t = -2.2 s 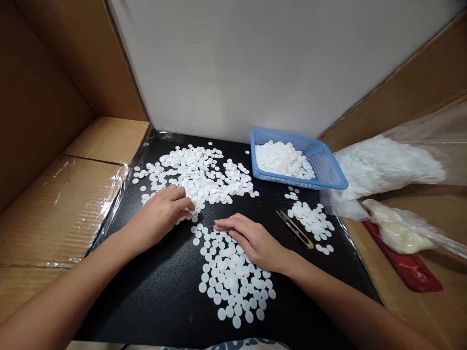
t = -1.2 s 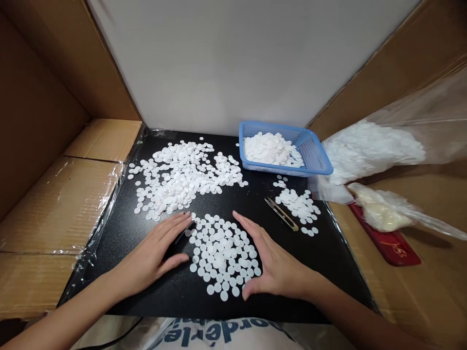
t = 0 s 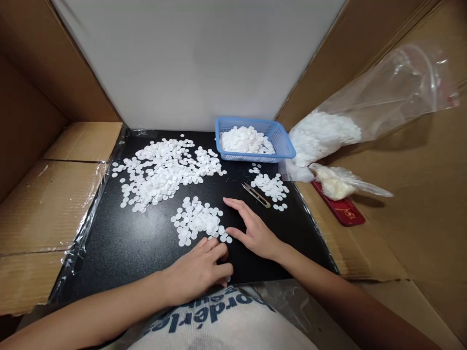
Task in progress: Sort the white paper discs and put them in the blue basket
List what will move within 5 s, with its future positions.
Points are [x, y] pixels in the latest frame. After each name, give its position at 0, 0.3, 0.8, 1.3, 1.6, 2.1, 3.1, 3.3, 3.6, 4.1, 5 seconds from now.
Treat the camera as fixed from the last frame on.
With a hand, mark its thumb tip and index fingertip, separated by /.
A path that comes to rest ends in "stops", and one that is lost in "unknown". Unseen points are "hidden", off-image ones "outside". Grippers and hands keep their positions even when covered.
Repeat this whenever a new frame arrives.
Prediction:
small bunch of white paper discs: [199, 222] [199, 222] [188, 226] [191, 226] [187, 227] [181, 216] hidden hidden hidden hidden hidden
left hand: [230, 279]/[229, 274] [229, 275]/[225, 274] [207, 266]/[205, 270] [177, 242]/[182, 215] [186, 229]/[191, 197] [176, 217]/[187, 196] [192, 222]/[208, 217] [187, 199]/[191, 202] [181, 186]/[188, 200] [180, 185]/[190, 194] [178, 186]/[189, 196]
right hand: [226, 229]/[222, 202] [222, 248]/[215, 209] [196, 254]/[174, 218] [199, 259]/[196, 196] [180, 250]/[183, 201] [170, 227]/[170, 220] [234, 119]/[231, 128] [242, 126]/[236, 127] [257, 127]/[251, 125] [199, 238]/[192, 229] [191, 229]/[186, 233]

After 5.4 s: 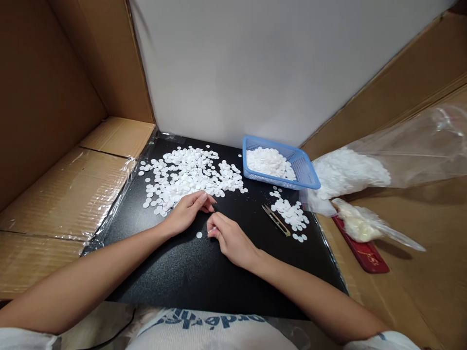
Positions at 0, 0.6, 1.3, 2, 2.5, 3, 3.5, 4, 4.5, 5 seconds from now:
large pile of white paper discs: [188, 178] [188, 178] [188, 178] [184, 168] [193, 179] [195, 177] [197, 182] stops
left hand: [211, 193]/[215, 204] [210, 195]/[216, 206] [217, 296]/[252, 280] [199, 197]/[207, 179] [208, 244]/[220, 220] [208, 208]/[218, 189] [210, 243]/[220, 218] [211, 226]/[219, 202] [225, 240]/[241, 219] [224, 234]/[236, 204]
right hand: [213, 230]/[210, 236] [217, 231]/[206, 234] [240, 159]/[233, 161] [203, 195]/[202, 179] [220, 242]/[212, 218] [206, 234]/[205, 202] [225, 267]/[212, 242] [224, 248]/[224, 211] [241, 284]/[230, 250] [252, 245]/[243, 240]

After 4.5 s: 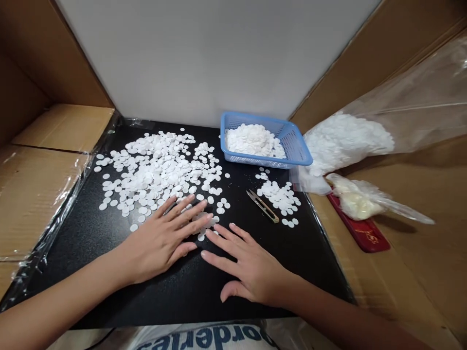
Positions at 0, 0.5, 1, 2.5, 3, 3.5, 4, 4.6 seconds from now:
left hand: [195, 243]/[213, 216] [197, 234]/[210, 198] [219, 240]/[216, 236] [216, 231]/[214, 234] [202, 220]/[198, 232] [204, 257]/[196, 255] [190, 225]/[191, 230] [204, 234]/[198, 234]
right hand: [215, 293]/[203, 253] [229, 244]/[219, 239] [231, 230]/[228, 232] [236, 232]/[236, 239] [224, 229]/[221, 227] [221, 240]/[228, 243] [218, 230]/[222, 232] [244, 209]/[237, 214]

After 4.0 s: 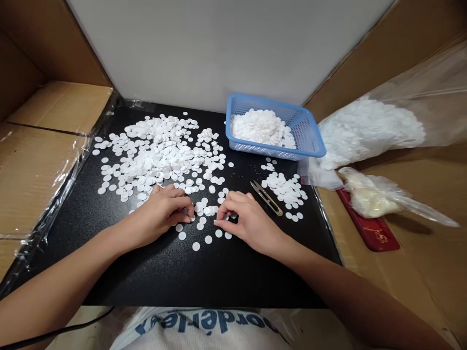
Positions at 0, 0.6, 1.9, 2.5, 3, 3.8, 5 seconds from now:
left hand: [188, 213]/[189, 219] [202, 223]/[196, 223] [190, 224]/[192, 232] [181, 238]/[184, 237] [189, 234]/[185, 234] [185, 205]/[185, 204] [189, 207]/[190, 213]
right hand: [216, 220]/[220, 222] [244, 200]/[237, 204] [243, 208]/[230, 217] [213, 219]/[198, 225] [212, 224]/[210, 229] [219, 211]/[207, 214] [207, 212]/[206, 218]

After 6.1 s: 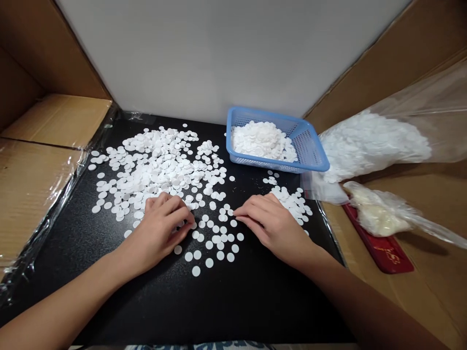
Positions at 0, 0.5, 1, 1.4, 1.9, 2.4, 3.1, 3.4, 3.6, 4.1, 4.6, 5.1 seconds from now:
metal thread snips: [270, 216] [270, 216] [266, 207] [276, 194] [235, 226] [236, 228] [237, 229] [254, 201] [257, 208] [245, 211] [242, 208] [237, 202]
single white paper disc: hidden hidden [215, 220] [224, 222] [225, 224] [227, 228] [228, 228] hidden hidden hidden hidden hidden
left hand: [188, 221]/[191, 226] [204, 221]/[198, 221] [223, 219]/[210, 221] [232, 221]/[229, 218] [233, 222]/[232, 224] [236, 227]/[232, 230] [236, 228]/[234, 230] [228, 251]/[227, 255] [210, 243]/[215, 252] [220, 214]/[221, 222] [223, 213]/[224, 225] [212, 214]/[215, 220]
right hand: [241, 215]/[234, 220] [280, 195]/[280, 203] [265, 207]/[269, 207] [281, 198]/[268, 181] [240, 230]/[224, 212] [241, 228]/[227, 214] [240, 230]/[226, 217] [254, 206]/[243, 194] [244, 206]/[247, 212] [235, 210]/[236, 213] [240, 211]/[238, 213] [230, 203]/[227, 204]

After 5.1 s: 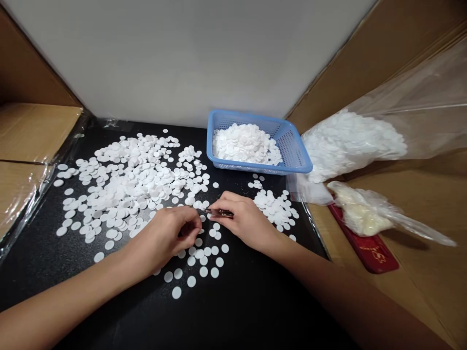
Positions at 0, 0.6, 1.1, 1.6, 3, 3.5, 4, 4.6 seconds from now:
metal thread snips: [221, 213] [217, 214] [211, 223] [203, 222] [259, 212] [249, 221] [174, 265] [178, 261]
left hand: [193, 230]/[197, 236] [177, 216]/[184, 222] [183, 253]/[193, 237] [181, 272]/[188, 245] [107, 202]/[118, 194] [101, 209]/[105, 219] [118, 288]/[124, 280] [133, 272]/[134, 271]
right hand: [213, 215]/[210, 217] [207, 218]/[208, 222] [211, 227]/[206, 229] [203, 220]/[191, 227] [245, 209]/[246, 216] [232, 214]/[236, 228] [162, 265]/[161, 264] [169, 255]/[162, 261]

